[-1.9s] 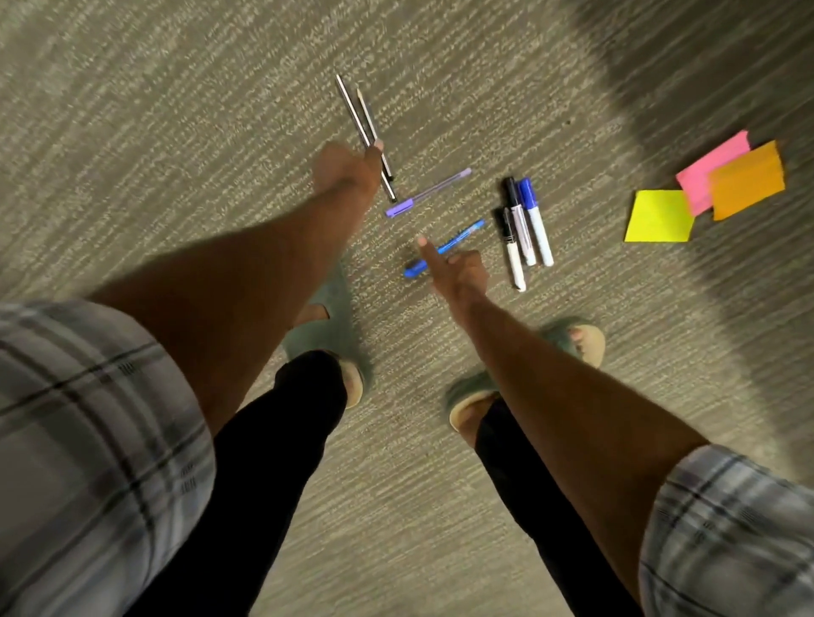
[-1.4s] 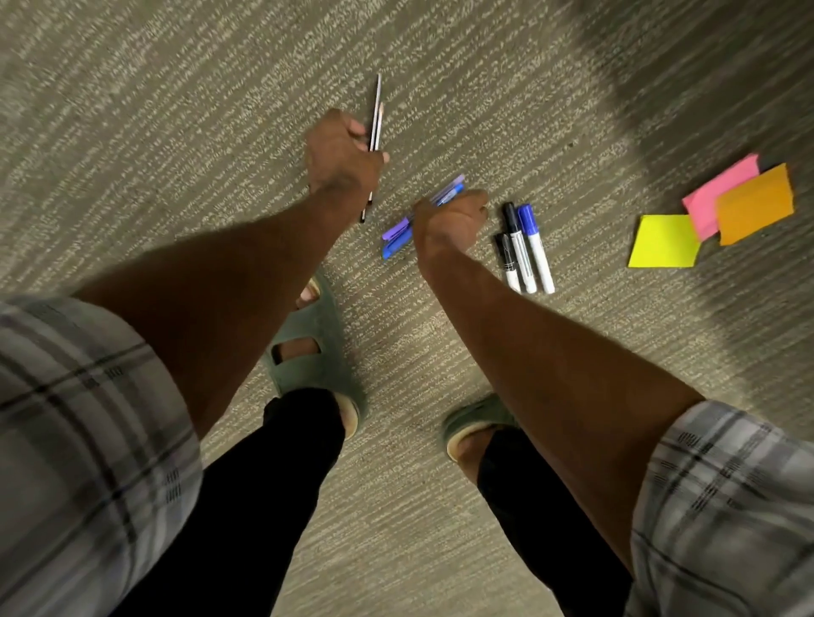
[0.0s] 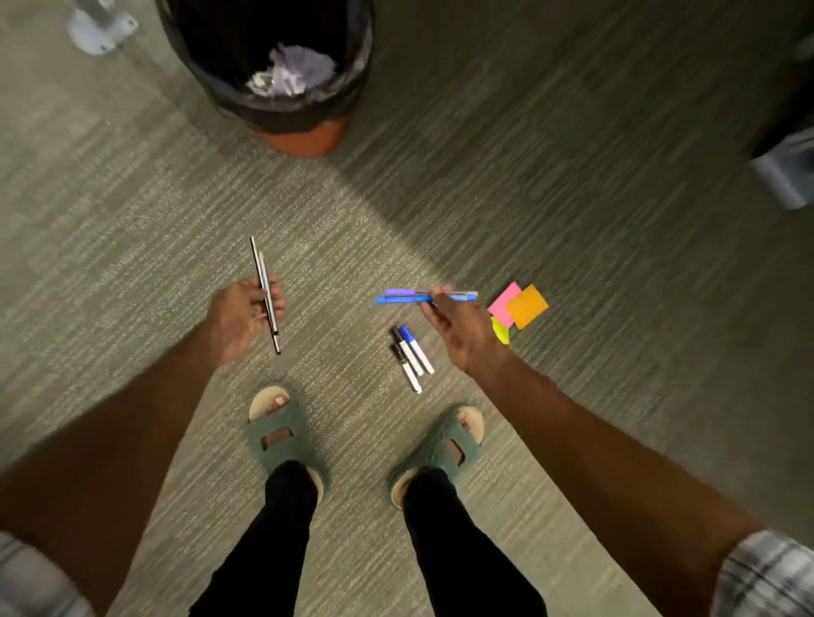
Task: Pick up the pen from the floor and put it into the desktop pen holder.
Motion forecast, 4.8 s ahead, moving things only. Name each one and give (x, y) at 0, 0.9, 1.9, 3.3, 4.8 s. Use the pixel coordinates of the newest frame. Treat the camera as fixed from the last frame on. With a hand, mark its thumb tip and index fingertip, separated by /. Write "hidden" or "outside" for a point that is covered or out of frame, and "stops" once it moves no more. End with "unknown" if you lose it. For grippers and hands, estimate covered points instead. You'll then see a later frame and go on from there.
pair of gray pencils: (266, 294) outside hidden hidden hidden
right hand: (433, 293)/(437, 291) outside unknown

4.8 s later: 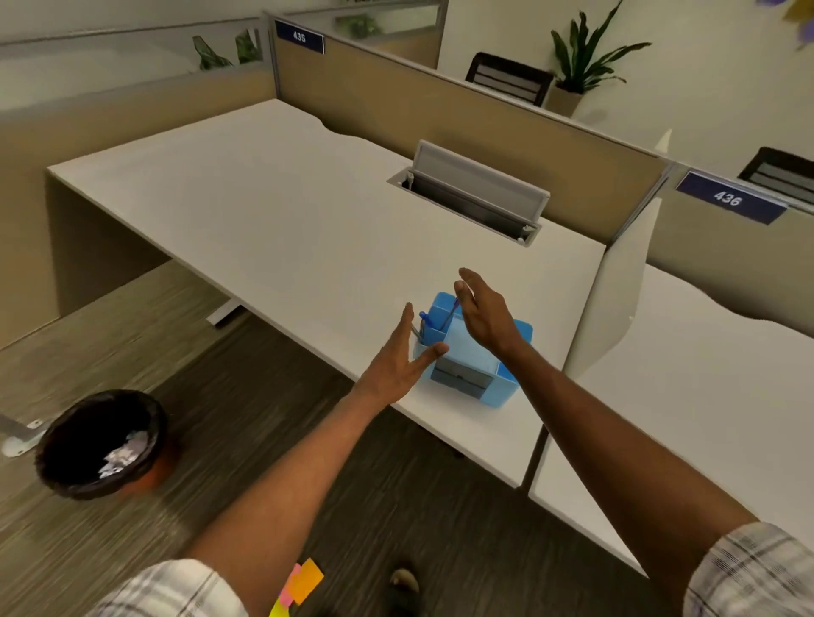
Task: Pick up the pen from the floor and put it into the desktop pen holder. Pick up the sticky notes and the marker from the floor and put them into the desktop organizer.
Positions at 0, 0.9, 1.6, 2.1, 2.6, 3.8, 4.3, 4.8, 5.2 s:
bunch of three markers: outside outside outside outside outside outside outside outside (180, 602)
yellow, pink and orange sticky notes: (295, 586) (295, 586) (295, 586) (295, 586) (295, 586) (272, 615) (277, 613) (263, 571) (279, 544)
left hand: (446, 342)/(411, 300) (217, 464)/(197, 417) outside outside outside outside outside outside (190, 592)/(194, 571)
right hand: (459, 283)/(462, 271) (279, 454)/(311, 393) outside/(189, 579) outside/(219, 611) (298, 590)/(278, 576) outside/(270, 602) outside/(281, 601) (259, 573)/(267, 567) (281, 558)/(279, 552)

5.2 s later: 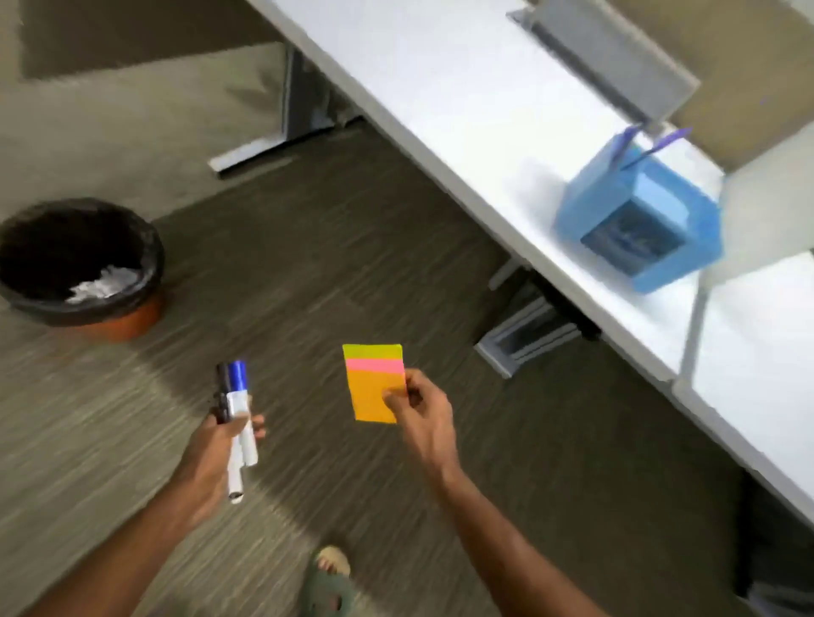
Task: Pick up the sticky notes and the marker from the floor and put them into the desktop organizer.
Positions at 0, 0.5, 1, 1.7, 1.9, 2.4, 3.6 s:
bunch of three markers: (237, 425) (403, 299) (622, 125) (755, 9) (786, 30) outside (716, 106)
yellow, pink and orange sticky notes: (376, 383) (774, 292) outside (745, 221) stops
left hand: (247, 418)/(250, 396) (413, 295)/(427, 275) (655, 118)/(657, 92) outside outside outside (701, 111)/(728, 104)
right hand: (393, 395)/(388, 388) outside outside outside outside outside (722, 86)/(712, 88)

